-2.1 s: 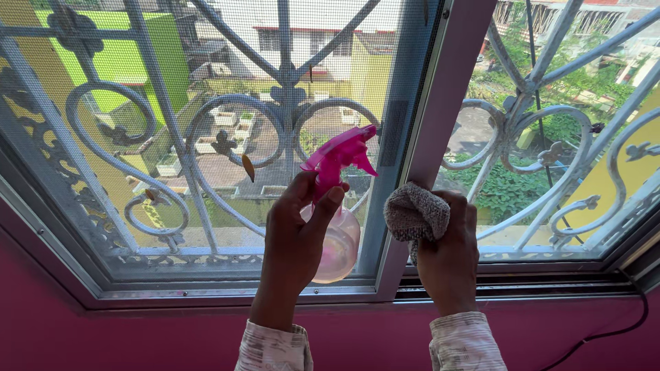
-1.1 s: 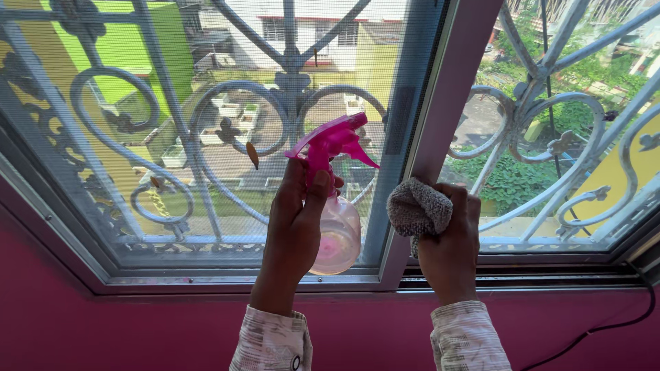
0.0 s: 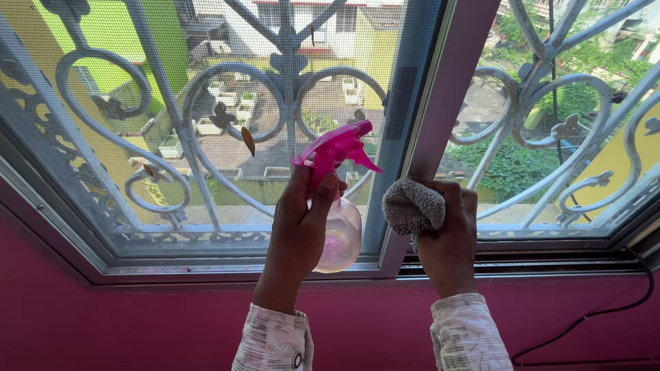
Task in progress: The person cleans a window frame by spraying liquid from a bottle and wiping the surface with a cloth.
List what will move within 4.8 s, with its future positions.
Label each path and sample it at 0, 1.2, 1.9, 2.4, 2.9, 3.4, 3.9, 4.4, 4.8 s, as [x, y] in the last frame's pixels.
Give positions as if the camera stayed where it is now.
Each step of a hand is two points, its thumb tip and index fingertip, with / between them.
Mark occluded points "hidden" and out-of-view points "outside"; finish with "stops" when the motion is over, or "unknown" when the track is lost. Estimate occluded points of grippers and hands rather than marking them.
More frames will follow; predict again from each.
clear spray bottle with pink trigger: [333, 201] [332, 216] [333, 219] [336, 218] [335, 221] [335, 218] [337, 223] stops
gray cleaning cloth: [412, 207] [416, 208] [426, 206] [419, 211] [432, 204] [421, 214] [424, 215] [416, 220] [410, 230]
left hand: [329, 178]/[333, 165] [334, 186]/[341, 179] [336, 190]/[342, 183] [341, 189]/[345, 186] [340, 192]/[341, 185] [344, 195]/[345, 187] [344, 199]/[346, 192] [343, 202]/[346, 196] [347, 205]/[349, 200]
right hand: [421, 215]/[426, 186] [422, 221]/[432, 187] [434, 214]/[440, 185] [425, 217]/[433, 193] [439, 217]/[449, 181] [425, 225]/[432, 192] [429, 223]/[435, 194] [421, 230]/[424, 196] [420, 238]/[417, 206]

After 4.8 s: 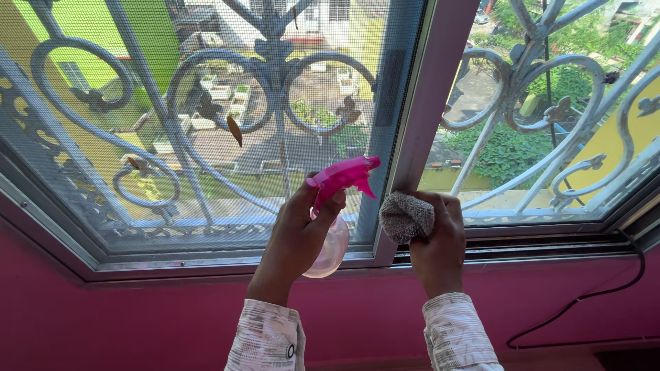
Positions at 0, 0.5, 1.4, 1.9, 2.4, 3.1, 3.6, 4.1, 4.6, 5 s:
clear spray bottle with pink trigger: [327, 216] [328, 218] [328, 221] [324, 232] [324, 236] [323, 241] stops
gray cleaning cloth: [405, 217] [410, 207] [400, 233] [394, 236] [395, 241] [393, 243] [392, 250] [394, 246] [392, 248] [387, 253]
left hand: [339, 194]/[342, 189] [338, 194]/[340, 189] [341, 198]/[344, 196] [341, 210]/[341, 205] [343, 215]/[341, 210] [346, 222]/[341, 217] [350, 225]/[344, 214] [341, 219]/[337, 215] [338, 216]/[334, 221] [335, 217]/[331, 215]
right hand: [415, 226]/[412, 193] [421, 219]/[419, 185] [409, 243]/[405, 210] [405, 242]/[403, 217] [400, 248]/[400, 223] [399, 251]/[399, 223] [399, 254]/[397, 228] [396, 255]/[401, 227] [401, 258]/[395, 225] [390, 262]/[393, 234]

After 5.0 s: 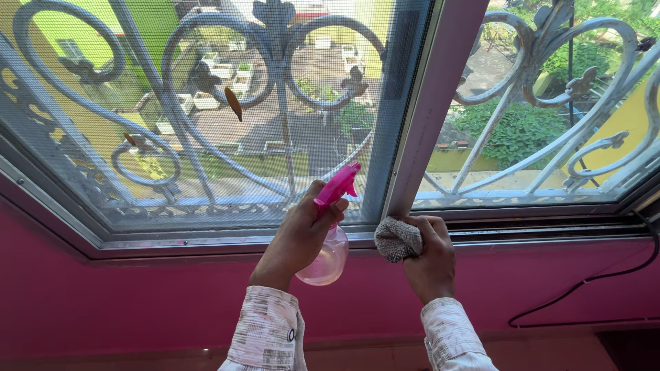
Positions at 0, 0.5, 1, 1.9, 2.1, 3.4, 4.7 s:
clear spray bottle with pink trigger: [326, 229] [323, 232] [332, 235] [332, 241] [330, 245] [371, 181] hidden
gray cleaning cloth: [397, 239] [397, 240] [396, 245] [390, 260] [391, 258] [498, 211] hidden
left hand: [343, 201]/[339, 198] [338, 209]/[339, 210] [343, 217]/[344, 208] [354, 225]/[350, 202] [357, 230]/[350, 205] [370, 169]/[398, 80] unknown
right hand: [400, 247]/[404, 219] [402, 248]/[401, 217] [397, 253]/[402, 225] [392, 267]/[396, 239] [392, 264]/[396, 239] [469, 177]/[489, 123] unknown

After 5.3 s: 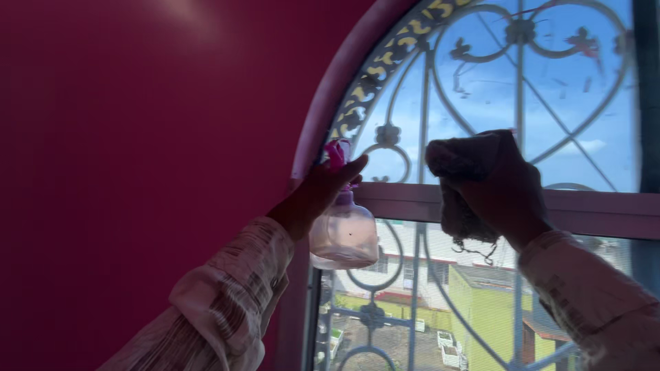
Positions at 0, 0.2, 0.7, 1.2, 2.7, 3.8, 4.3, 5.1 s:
clear spray bottle with pink trigger: [342, 211] [331, 231] [315, 260] [313, 267] [372, 270] [467, 285] [527, 288] [584, 301]
gray cleaning cloth: [466, 183] [458, 182] [453, 199] [455, 207] [481, 219] [572, 231] [634, 228] outside
left hand: [361, 162]/[350, 170] [356, 189]/[350, 189] [344, 222]/[344, 226] [343, 221]/[348, 224] [397, 227]/[411, 215] [497, 236]/[510, 232] [564, 238]/[578, 222] [623, 253]/[635, 258]
right hand: [436, 166]/[457, 147] [435, 169]/[475, 141] [431, 195]/[462, 163] [432, 201]/[461, 172] [462, 216]/[494, 185] [548, 222]/[587, 189] [610, 224]/[648, 187] [659, 234]/outside

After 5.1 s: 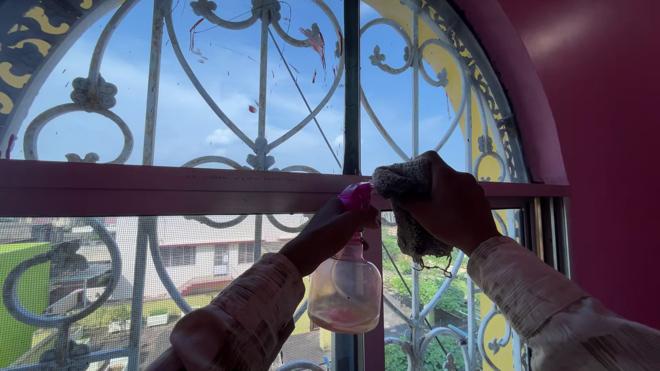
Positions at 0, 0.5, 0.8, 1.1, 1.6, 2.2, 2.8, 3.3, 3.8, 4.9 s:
clear spray bottle with pink trigger: [346, 263] [264, 259] [192, 267] [55, 268] outside outside [114, 219] [128, 223] [114, 216] [285, 216]
gray cleaning cloth: [410, 202] [375, 207] [340, 208] [284, 209] [313, 207] [423, 218] [444, 204] [424, 203] [434, 203] [440, 206]
left hand: [371, 215]/[376, 218] [292, 202]/[288, 184] [218, 195]/[225, 193] [102, 185]/[108, 167] [35, 168]/[64, 147] [126, 139]/[157, 154] [176, 137]/[197, 128] [171, 133]/[194, 118] [156, 126]/[177, 115] [315, 156]/[303, 166]
right hand: [393, 197]/[418, 169] [360, 201]/[388, 171] [327, 197]/[365, 150] [265, 191]/[297, 154] [303, 196]/[325, 175] [422, 201]/[452, 188] [431, 193]/[469, 177] [410, 189]/[447, 174] [422, 190]/[452, 167] [435, 191]/[458, 171]

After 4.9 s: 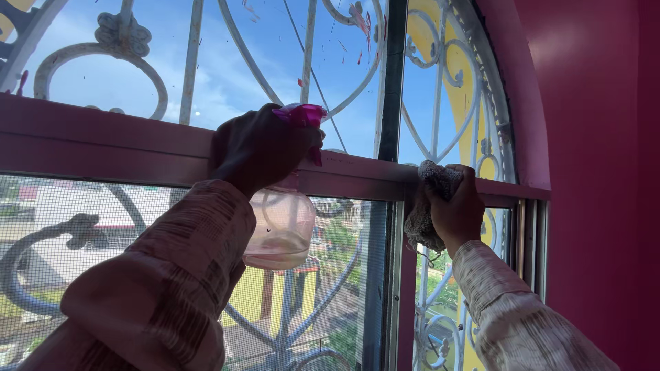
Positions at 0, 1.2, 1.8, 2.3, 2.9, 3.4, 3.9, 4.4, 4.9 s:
clear spray bottle with pink trigger: [284, 196] [293, 212] [293, 214] [294, 214] stops
gray cleaning cloth: [430, 201] [418, 198] [412, 198] [409, 200] [405, 198] [433, 191] [426, 193] [413, 195] [405, 192]
left hand: [322, 137]/[306, 146] [332, 155]/[305, 167] [332, 162]/[305, 167] [332, 162]/[306, 167] [334, 162]/[312, 164] [336, 164]/[316, 164] [337, 163]/[319, 159] [335, 162]/[318, 156] [334, 163]/[310, 166]
right hand: [427, 186]/[451, 169] [412, 186]/[437, 173] [404, 184]/[430, 170] [403, 184]/[429, 170] [397, 184]/[422, 166] [428, 176]/[461, 156] [425, 183]/[450, 162] [408, 181]/[438, 164] [402, 179]/[432, 162]

